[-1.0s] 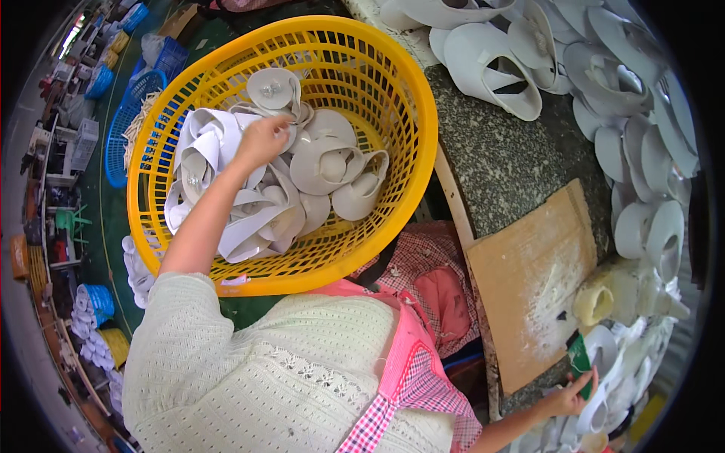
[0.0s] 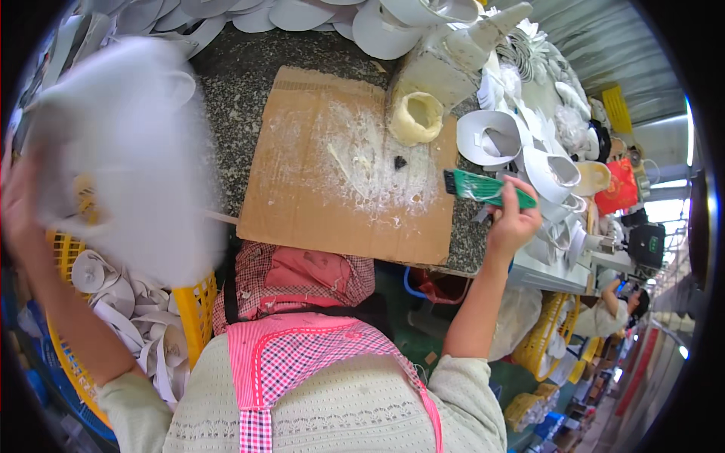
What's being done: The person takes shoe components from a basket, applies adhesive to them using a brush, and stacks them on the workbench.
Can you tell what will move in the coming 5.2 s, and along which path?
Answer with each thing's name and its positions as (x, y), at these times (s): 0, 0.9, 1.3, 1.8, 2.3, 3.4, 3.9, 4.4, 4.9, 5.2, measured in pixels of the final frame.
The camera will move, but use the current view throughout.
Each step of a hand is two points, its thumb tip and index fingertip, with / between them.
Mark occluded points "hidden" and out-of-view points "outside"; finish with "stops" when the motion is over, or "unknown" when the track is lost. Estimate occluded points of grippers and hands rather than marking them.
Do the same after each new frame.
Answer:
green glue brush: (487, 189) (485, 200) (460, 177) (344, 124) (349, 192) (321, 159) (463, 141) (471, 158) (450, 164) (373, 150)
white shoe component: (125, 159) (275, 129) (301, 150) (292, 156) (290, 152) (272, 120) (271, 113) (278, 112) (276, 132) (279, 164)
left hand: (48, 144)/(55, 130) (268, 200)/(261, 178) (300, 193)/(298, 173) (297, 217)/(277, 187) (285, 207)/(268, 191) (224, 91)/(283, 119) (264, 75)/(296, 108) (270, 135)/(250, 129) (290, 163)/(298, 141) (292, 127)/(300, 124)
right hand: (507, 183)/(505, 176) (503, 195)/(504, 188) (484, 175)/(481, 166) (359, 128)/(352, 117) (368, 196)/(361, 193) (353, 187)/(348, 171) (481, 145)/(481, 138) (481, 168)/(483, 161) (484, 161)/(477, 151) (396, 170)/(396, 156)

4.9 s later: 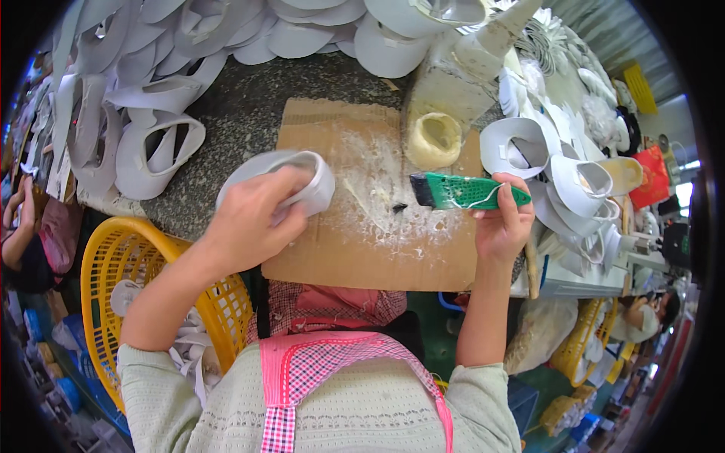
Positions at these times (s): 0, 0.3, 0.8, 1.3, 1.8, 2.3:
green glue brush: (468, 193) (381, 191) (358, 208) (346, 268) (401, 223) (385, 261)
white shoe component: (280, 185) (291, 211) (309, 208) (302, 209) (352, 211) (323, 211)
left hand: (300, 212)/(304, 189) (296, 176)/(309, 163) (239, 160)/(322, 159) (247, 219)/(235, 206) (254, 236)/(260, 209) (287, 260)/(301, 230)
right hand: (504, 186)/(496, 175) (407, 210)/(406, 197) (391, 232)/(391, 219) (355, 276)/(357, 264) (408, 225)/(409, 217) (395, 271)/(401, 262)

